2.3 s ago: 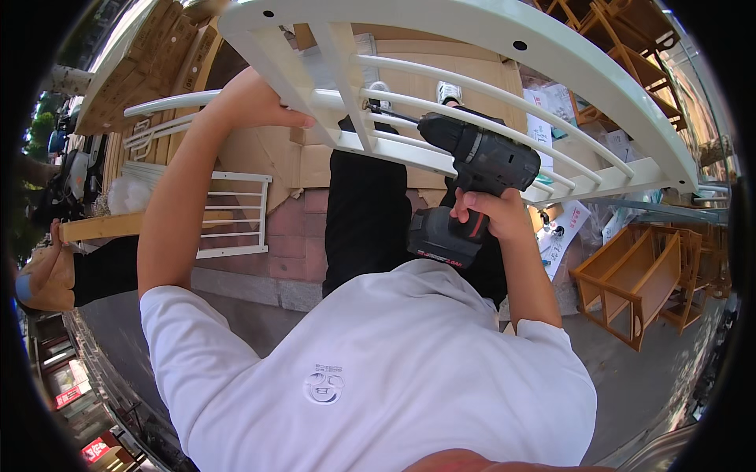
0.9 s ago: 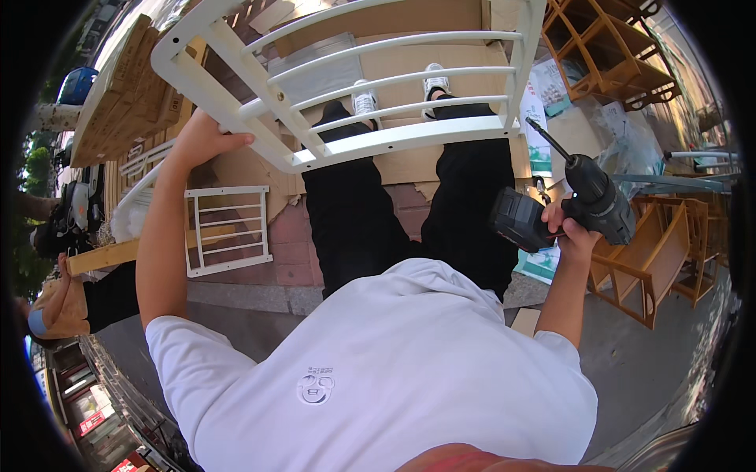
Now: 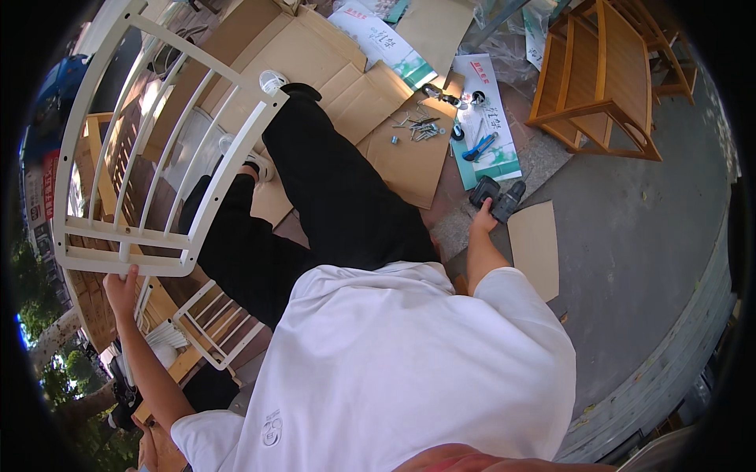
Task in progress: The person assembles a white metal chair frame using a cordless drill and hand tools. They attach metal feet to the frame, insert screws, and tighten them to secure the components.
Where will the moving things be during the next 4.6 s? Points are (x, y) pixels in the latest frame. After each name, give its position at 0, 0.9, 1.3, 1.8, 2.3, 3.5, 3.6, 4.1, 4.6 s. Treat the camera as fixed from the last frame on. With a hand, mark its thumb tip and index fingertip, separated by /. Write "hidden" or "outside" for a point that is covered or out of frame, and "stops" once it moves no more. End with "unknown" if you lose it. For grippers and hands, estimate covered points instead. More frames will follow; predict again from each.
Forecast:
white slatted frame with pole: (159, 147) (185, 146) (218, 174) (242, 184) (245, 173) (250, 165) (249, 164) (245, 167) (241, 174)
black smartphone: hidden hidden hidden hidden hidden (469, 294) (498, 252) (610, 57) (612, 84)
left hand: (134, 263)/(126, 266) (151, 239)/(136, 246) (164, 232)/(174, 245) (182, 248)/(185, 263) (177, 244)/(181, 251) (182, 239)/(186, 246) (183, 241)/(187, 246) (179, 243)/(184, 247) (177, 247)/(185, 256)
right hand: (489, 194)/(497, 197) (279, 54)/(282, 48) (295, 85)/(302, 83) (277, 110)/(299, 97) (433, 270)/(440, 276) (489, 274)/(471, 259) (514, 249)/(500, 231) (592, 51)/(596, 56) (602, 78)/(590, 77)

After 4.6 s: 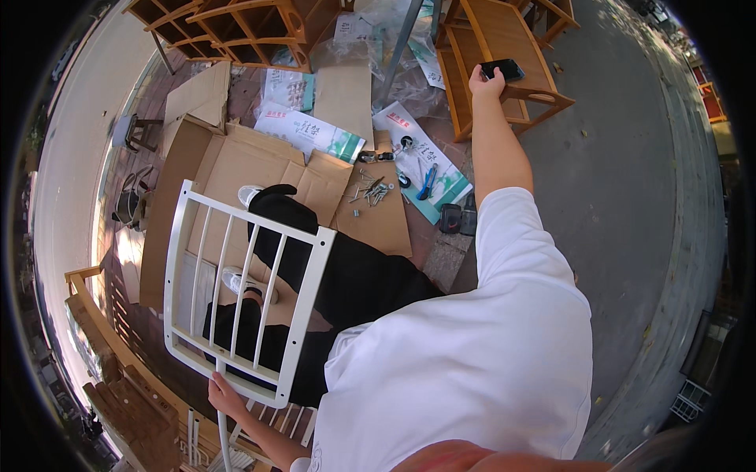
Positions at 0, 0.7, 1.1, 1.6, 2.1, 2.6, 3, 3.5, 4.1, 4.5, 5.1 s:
white slatted frame with pole: (242, 293) (265, 339) (266, 344) (260, 284) (260, 293) (257, 312) (249, 300) (251, 290) (253, 300) (256, 308) (270, 297)
black caster wheel with threaded stem: (385, 157) (385, 157) (376, 161) (396, 149) (334, 224) (239, 194) (236, 191) (246, 175) (246, 180) (259, 174) (276, 162)
left hand: (213, 373)/(222, 379) (223, 402)/(228, 408) (214, 406)/(205, 401) (175, 273)/(166, 264) (219, 233)/(206, 230) (233, 251)/(217, 253) (236, 244)/(216, 244) (244, 230)/(224, 230) (245, 229)/(228, 228) (254, 220)/(237, 221) (264, 210)/(247, 211)
right hand: (492, 68)/(483, 73) (386, 167)/(388, 157) (384, 165)/(381, 158) (397, 152)/(400, 148) (335, 210)/(332, 214) (245, 204)/(239, 199) (240, 196)/(236, 197) (258, 189)/(245, 179) (260, 197)/(245, 187) (278, 182)/(261, 173) (285, 161)/(259, 151)

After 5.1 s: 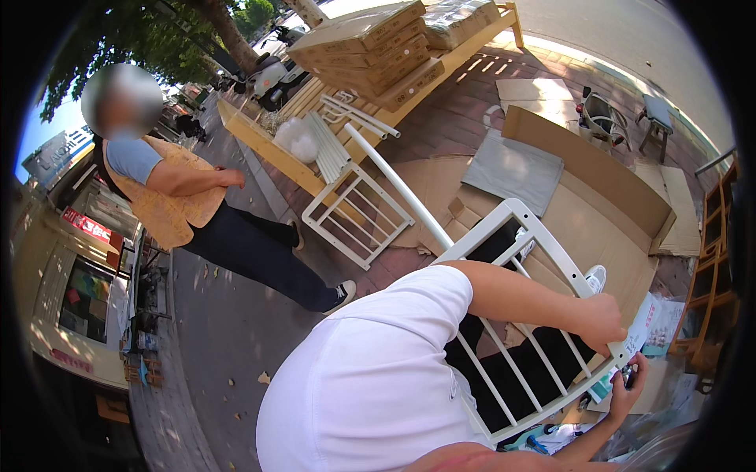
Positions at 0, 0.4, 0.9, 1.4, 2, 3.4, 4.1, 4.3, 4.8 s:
white slatted frame with pole: (526, 324) (524, 322) (517, 333) (529, 358) (530, 351) (555, 339) (514, 320) (510, 315) (520, 306)
black caster wheel with threaded stem: (627, 375) (630, 372) (631, 372) (629, 351) (622, 311) (617, 319) (633, 350) (631, 349) (652, 320)
black caster wheel with threaded stem: (579, 436) (579, 436) (579, 436) (579, 436) (579, 436) (576, 435) (556, 412) (566, 418) (557, 424)
left hand: (600, 356)/(606, 334) (601, 354)/(607, 333) (604, 350)/(607, 329) (600, 336)/(608, 319) (597, 298)/(611, 288) (596, 305)/(610, 289) (466, 391)/(486, 377) (455, 391)/(476, 371) (466, 381)/(482, 368)
right hand: (623, 372)/(641, 349) (626, 371)/(640, 346) (620, 374)/(638, 342) (621, 357)/(625, 330) (556, 435)/(552, 436) (572, 433)/(577, 437) (567, 413)/(570, 409) (581, 414)/(582, 408) (570, 414)/(578, 405)

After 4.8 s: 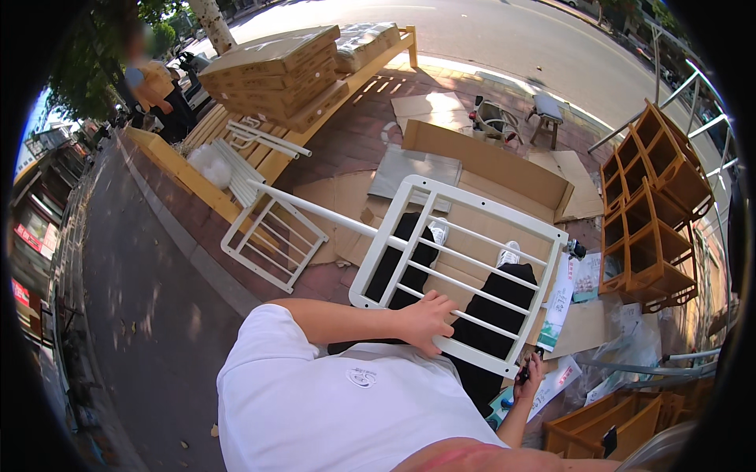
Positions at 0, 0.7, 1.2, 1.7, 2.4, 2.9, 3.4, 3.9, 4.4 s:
white slatted frame with pole: (458, 274) (470, 271) (476, 285) (477, 279) (474, 278) (473, 279) (478, 290) stops
black caster wheel with threaded stem: (575, 249) (574, 247) (576, 263) (576, 268) (580, 274) (579, 272) hidden hidden hidden
black caster wheel with threaded stem: (524, 374) (531, 375) (535, 384) (534, 381) (529, 381) (531, 379) (537, 382) stops
right hand: (533, 362)/(535, 353) (512, 376)/(521, 367) (508, 384)/(517, 374) (507, 385)/(515, 373) (513, 386)/(513, 372) (515, 384)/(511, 369) (511, 381)/(509, 364) stops

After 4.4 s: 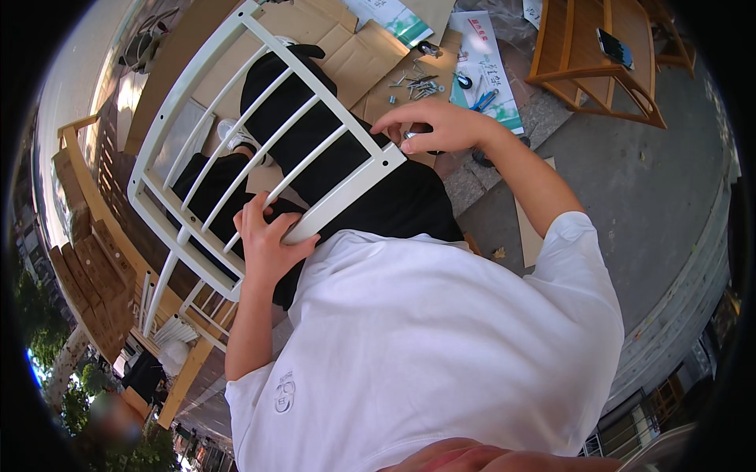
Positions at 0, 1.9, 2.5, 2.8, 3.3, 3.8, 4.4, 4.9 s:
black caster wheel with threaded stem: (416, 135) (427, 149) (416, 147) (417, 148) (412, 152) (415, 154) (418, 149) (427, 141)
right hand: (407, 145)/(378, 133) (418, 163)/(411, 147) (416, 165)/(402, 144) (412, 166)/(403, 145) (409, 169)/(395, 147) (411, 166)/(403, 154) (417, 167)/(401, 151) (425, 157)/(408, 139)

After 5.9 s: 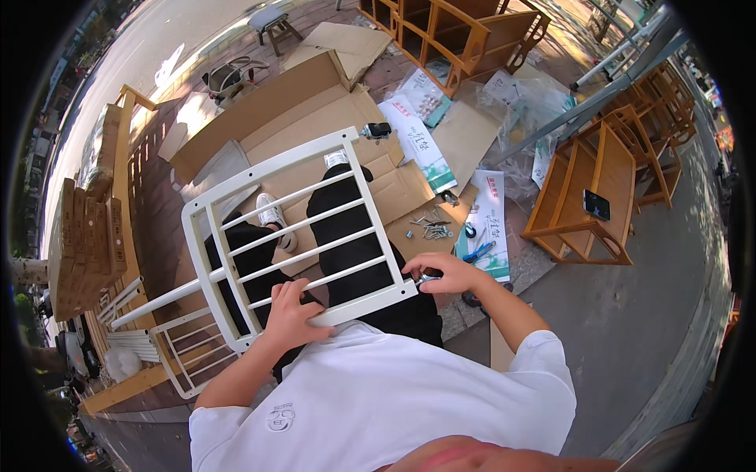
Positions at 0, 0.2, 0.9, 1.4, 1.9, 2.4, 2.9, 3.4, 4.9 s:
black caster wheel with threaded stem: (377, 131) (377, 132) (375, 129) (372, 130) (367, 129) (370, 129) (363, 128) hidden (331, 82)
black caster wheel with threaded stem: (429, 276) (426, 278) (426, 278) (429, 283) (426, 283) (425, 279) (424, 277) (423, 281) (422, 304)
left hand: (328, 331)/(321, 311) (324, 331)/(319, 311) (320, 332)/(316, 309) (319, 332)/(315, 310) (315, 332)/(312, 310) (317, 331)/(312, 310) (313, 331)/(311, 309) (314, 331)/(312, 309) (307, 341)/(290, 316)
right hand: (423, 285)/(406, 270) (420, 284)/(404, 271) (420, 285)/(402, 275) (419, 287)/(403, 279) (420, 286)/(401, 275) (418, 286)/(399, 275) (417, 286)/(400, 276) (418, 286)/(402, 276) (424, 310)/(422, 295)

